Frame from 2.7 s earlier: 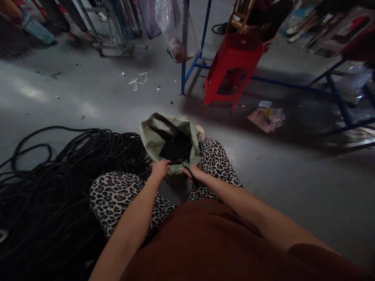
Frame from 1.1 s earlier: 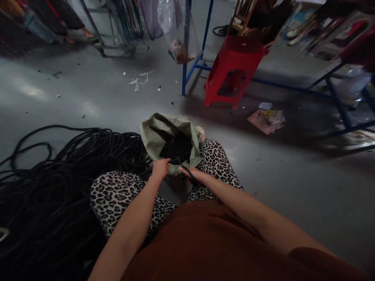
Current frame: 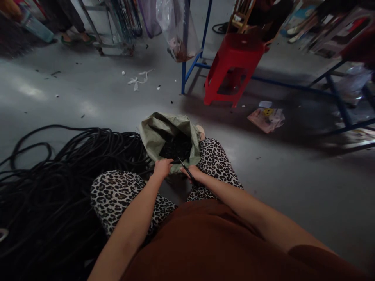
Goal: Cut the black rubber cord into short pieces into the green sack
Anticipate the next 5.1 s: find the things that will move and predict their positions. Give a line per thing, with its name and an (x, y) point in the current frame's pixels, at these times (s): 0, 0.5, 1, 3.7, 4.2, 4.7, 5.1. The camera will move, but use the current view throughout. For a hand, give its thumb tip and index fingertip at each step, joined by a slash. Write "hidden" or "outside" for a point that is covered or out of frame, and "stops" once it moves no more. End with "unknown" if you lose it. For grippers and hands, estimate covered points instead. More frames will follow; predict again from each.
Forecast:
black-handled scissors: (186, 168) (187, 168) (195, 158) hidden hidden (194, 147) (192, 151)
long black rubber cord: (173, 162) (172, 163) (163, 148) (127, 92) (94, 152) (166, 151) (174, 161)
left hand: (172, 165)/(173, 161) (171, 166)/(172, 162) (165, 150)/(165, 146) (108, 64)/(116, 66) (31, 138)/(27, 138) (170, 154)/(170, 147) (173, 164)/(174, 160)
right hand: (179, 168)/(185, 176) (181, 169)/(186, 175) (186, 158)/(189, 161) unknown

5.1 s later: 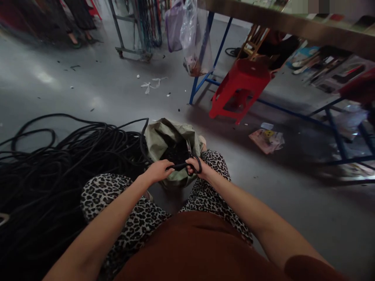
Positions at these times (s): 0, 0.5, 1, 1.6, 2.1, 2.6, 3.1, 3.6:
black-handled scissors: (193, 159) (190, 175) (194, 174) (199, 172) (190, 172) (188, 174) stops
long black rubber cord: (175, 166) (166, 168) (167, 168) (171, 165) (170, 163) (172, 164) stops
left hand: (174, 169)/(175, 166) (165, 171)/(166, 167) (167, 170)/(169, 167) (173, 167)/(173, 163) (172, 164)/(172, 161) (173, 165)/(173, 162) stops
right hand: (185, 161)/(188, 164) (184, 172)/(187, 177) unknown

